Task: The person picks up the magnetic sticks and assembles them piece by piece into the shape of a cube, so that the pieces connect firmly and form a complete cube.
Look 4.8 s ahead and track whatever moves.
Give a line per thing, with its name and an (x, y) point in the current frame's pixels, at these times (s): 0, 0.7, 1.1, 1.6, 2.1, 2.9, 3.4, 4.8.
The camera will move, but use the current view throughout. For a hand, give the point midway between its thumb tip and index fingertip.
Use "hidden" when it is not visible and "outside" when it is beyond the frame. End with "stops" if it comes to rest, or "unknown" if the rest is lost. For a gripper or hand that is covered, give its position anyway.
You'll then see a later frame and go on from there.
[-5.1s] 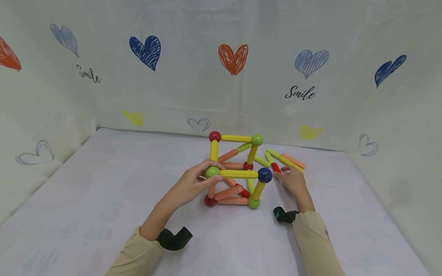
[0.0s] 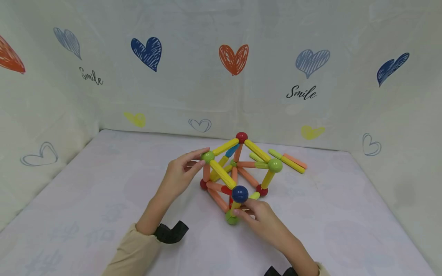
left hand: (204, 158) (237, 191) (244, 199) (238, 198) (226, 185) (215, 174) stops
right hand: (230, 212) (268, 180) (265, 179) (264, 183) (261, 185) (256, 184) (269, 183) (302, 173)

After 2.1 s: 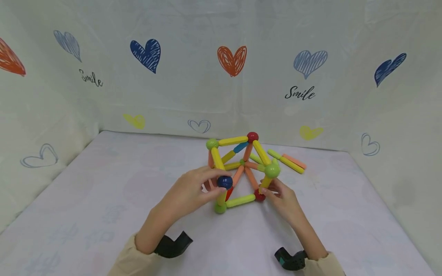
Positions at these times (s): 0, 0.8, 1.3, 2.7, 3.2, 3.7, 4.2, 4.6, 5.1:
long yellow magnetic stick: (292, 166) (292, 166) (292, 166) (292, 165) (296, 166) (291, 177) (293, 167) (273, 152) (237, 165)
short lime green magnetic stick: (274, 154) (274, 154) (274, 154) (274, 154) (277, 159) (280, 166) stops
left hand: (225, 185) (214, 174) stops
right hand: (260, 186) (255, 184) (268, 184) (302, 174) (306, 169) (302, 175) (305, 169) (282, 167) (250, 169)

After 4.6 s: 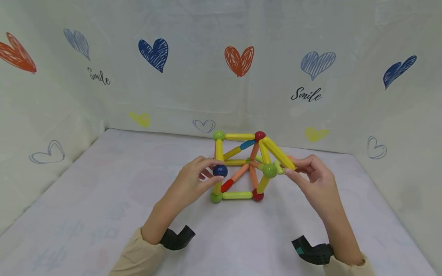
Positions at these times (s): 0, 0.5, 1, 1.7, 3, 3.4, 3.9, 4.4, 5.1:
long yellow magnetic stick: (279, 153) (243, 166) (246, 171) stops
long orange magnetic stick: (299, 163) (299, 163) (299, 163) (299, 163) (298, 163) (299, 163) (302, 163) (296, 187) (249, 196)
right hand: (288, 169) (256, 170) (257, 175) (264, 167) (310, 170) (309, 170) (312, 168) (308, 191) (258, 198)

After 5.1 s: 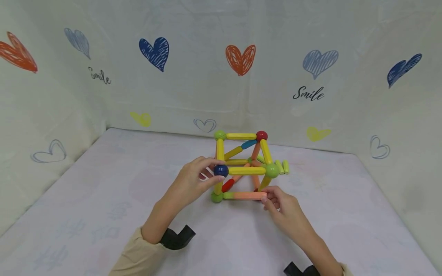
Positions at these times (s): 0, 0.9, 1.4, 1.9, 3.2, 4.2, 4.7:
long orange magnetic stick: (250, 196) (235, 189) (235, 189) (237, 187) (233, 189) stops
short lime green magnetic stick: (286, 166) (286, 166) (286, 166) (286, 166) (286, 166) (287, 167) (293, 173)
right hand: (259, 198) (241, 189) (242, 188) (244, 187) (290, 174) (288, 176) (292, 178)

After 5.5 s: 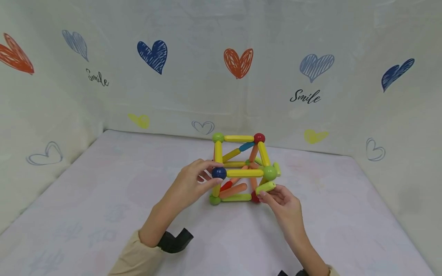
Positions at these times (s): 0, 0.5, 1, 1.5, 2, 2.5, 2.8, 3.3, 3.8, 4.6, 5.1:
short lime green magnetic stick: (266, 188) (255, 184) (255, 183) (253, 182) (247, 187) stops
long lime green magnetic stick: (259, 162) (259, 162) (259, 162) (259, 162) (259, 162) (259, 162) (266, 164) (266, 161) (273, 141) hidden (226, 144)
right hand: (262, 191) (250, 188) (249, 186) (248, 186) (268, 189) (271, 166) (268, 167) (271, 169) (286, 154) (262, 156) (244, 167)

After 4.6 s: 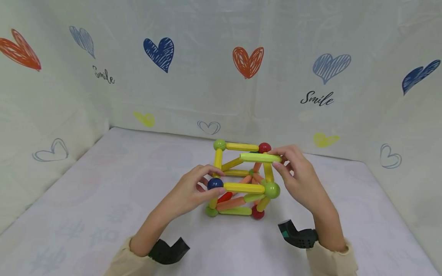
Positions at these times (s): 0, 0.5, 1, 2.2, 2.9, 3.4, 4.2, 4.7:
short lime green magnetic stick: (285, 173) (285, 173) (285, 173) (285, 173) (285, 171) (274, 150) (258, 154) (257, 155)
right hand: (271, 161) (251, 171) (246, 168) (292, 162) (287, 174) (276, 153) (260, 156) (257, 158)

